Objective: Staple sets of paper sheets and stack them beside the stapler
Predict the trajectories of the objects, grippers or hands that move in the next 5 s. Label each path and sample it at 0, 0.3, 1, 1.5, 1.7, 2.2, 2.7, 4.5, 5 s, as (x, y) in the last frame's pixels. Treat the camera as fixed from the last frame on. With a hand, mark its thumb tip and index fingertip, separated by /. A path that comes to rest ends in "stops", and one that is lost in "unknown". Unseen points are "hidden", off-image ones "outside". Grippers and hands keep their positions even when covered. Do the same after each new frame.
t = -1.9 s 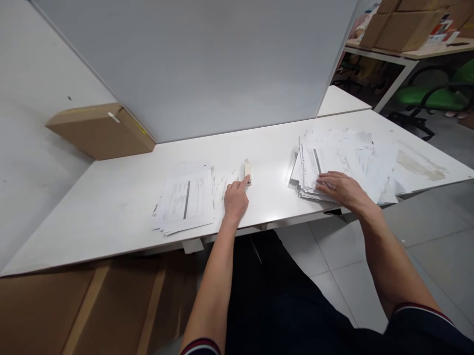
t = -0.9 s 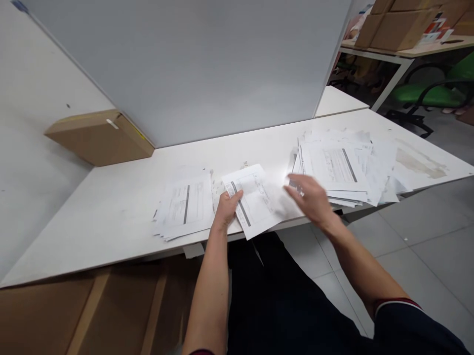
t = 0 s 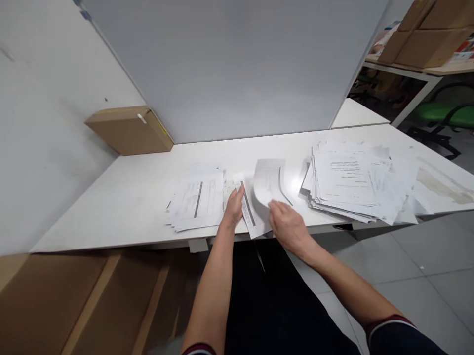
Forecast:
paper set with dark stripe: (267, 195) (258, 194) (259, 195) (262, 176) (261, 177) (278, 202) (287, 214) (286, 213) (201, 199)
left hand: (245, 185)/(249, 184) (234, 181)/(250, 183) (243, 186)/(246, 180) (238, 186)/(241, 180) (242, 187)/(245, 185) (229, 183)/(239, 183) (244, 191)/(250, 180) unknown
right hand: (274, 211)/(267, 204) (259, 222)/(253, 216) (270, 187)/(267, 186) (276, 179)/(272, 172) (274, 181)/(271, 174) (283, 194)/(280, 194) (292, 203)/(287, 201) (292, 197)/(287, 192) (213, 185)/(213, 187)

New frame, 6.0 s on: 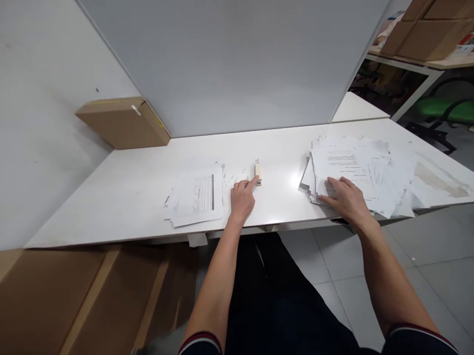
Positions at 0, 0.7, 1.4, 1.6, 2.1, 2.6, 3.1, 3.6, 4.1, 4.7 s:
paper set with dense text: (341, 171) (332, 168) (268, 198) (267, 198) (267, 197) (266, 197) (263, 193) (260, 192) (263, 190) (265, 170)
left hand: (248, 191)/(257, 177) (251, 183)/(255, 180) (257, 189)/(258, 185) (257, 189)/(258, 185) (257, 188)/(258, 184) (252, 184)/(257, 183) (243, 179)/(253, 180) (252, 184)/(253, 179) (250, 182)/(253, 177) (246, 179)/(247, 171)
right hand: (320, 194)/(327, 178) (321, 186)/(314, 183) (313, 193)/(315, 181) (322, 196)/(325, 182) (333, 186)/(331, 189) (333, 182)/(328, 181) (260, 217)/(257, 216) (255, 223)/(251, 220) (279, 183)/(277, 182) (281, 177)/(277, 171)

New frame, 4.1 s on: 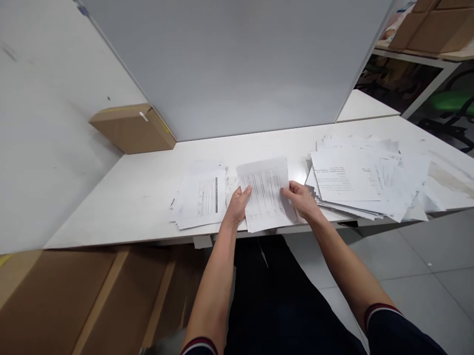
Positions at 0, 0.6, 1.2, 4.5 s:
paper set with dense text: (265, 194) (265, 174) (269, 184) (202, 196)
left hand: (252, 186)/(255, 180) (248, 183)/(249, 175) (246, 178)/(249, 185) (256, 191)/(263, 180)
right hand: (282, 187)/(280, 185) (283, 180)/(279, 175) (287, 180)/(283, 179) (245, 196)/(244, 197)

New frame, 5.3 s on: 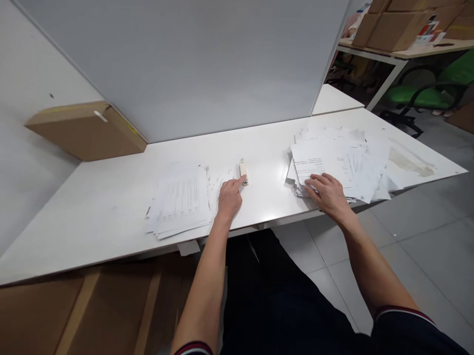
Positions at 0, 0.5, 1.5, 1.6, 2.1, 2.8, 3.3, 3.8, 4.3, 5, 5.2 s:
paper set with title page: (320, 163) (314, 160) (255, 196) (255, 196) (256, 189) (252, 193) (250, 175) (250, 175) (253, 189) (271, 215) (273, 212)
left hand: (234, 191)/(244, 176) (244, 186)/(251, 185) (245, 189)/(249, 188) (245, 189)/(249, 187) (236, 182)/(247, 183) (237, 184)/(243, 182) (230, 182)/(232, 173) (227, 186)/(222, 175) (218, 194)/(222, 188) (240, 190)/(239, 183) (241, 190)/(241, 181)
right hand: (308, 187)/(305, 182) (304, 179)/(298, 176) (303, 183)/(301, 181) (306, 180)/(302, 181) (251, 213)/(246, 214) (272, 184)/(276, 173) (270, 177)/(266, 173) (276, 167)/(271, 170) (276, 180)/(269, 184) (280, 209)/(280, 183) (280, 207)/(278, 187)

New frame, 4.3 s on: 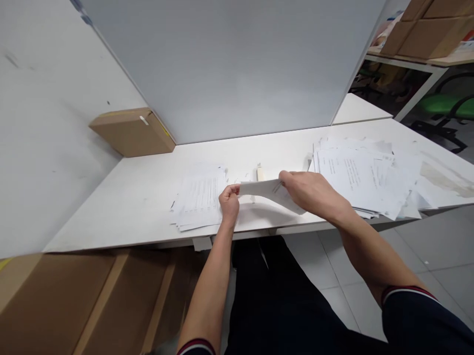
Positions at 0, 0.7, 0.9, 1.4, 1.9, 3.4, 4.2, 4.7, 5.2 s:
paper set with title page: (270, 192) (286, 220) (288, 217) (286, 211) (288, 206) (239, 200) (206, 199) stops
left hand: (236, 195)/(240, 189) (257, 193)/(256, 186) (258, 193)/(259, 184) (253, 189)/(255, 180) (251, 192)/(261, 179) unknown
right hand: (295, 186)/(287, 188) (295, 214)/(297, 190) (296, 213)/(294, 193) (295, 210)/(290, 198) (296, 206)/(292, 194) (255, 192)/(250, 178) (245, 204)/(241, 202) (326, 196)/(326, 184) (326, 195)/(326, 188)

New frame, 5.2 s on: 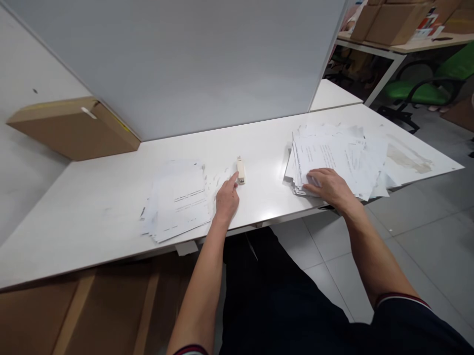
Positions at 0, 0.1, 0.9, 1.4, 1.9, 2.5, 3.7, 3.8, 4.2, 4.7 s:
paper set with sparse text: (326, 158) (326, 158) (256, 193) (250, 204) (251, 203) (250, 199) (243, 187) (245, 183) (242, 176) (251, 188)
left hand: (232, 188)/(238, 173) (232, 188)/(238, 173) (233, 181)/(245, 183) (242, 192)/(244, 185) (241, 191)/(244, 186) (229, 181)/(244, 181) (224, 182)/(225, 173) (226, 183)/(228, 175) (222, 181)/(218, 176) (220, 195)/(218, 182)
right hand: (306, 184)/(306, 177) (305, 184)/(306, 178) (251, 223)/(246, 224) (309, 183)/(308, 177) (315, 174)/(309, 172) (253, 227)/(246, 226) (266, 181)/(265, 182) (266, 183)/(263, 182) (271, 168)/(265, 170) (275, 176)/(270, 180)

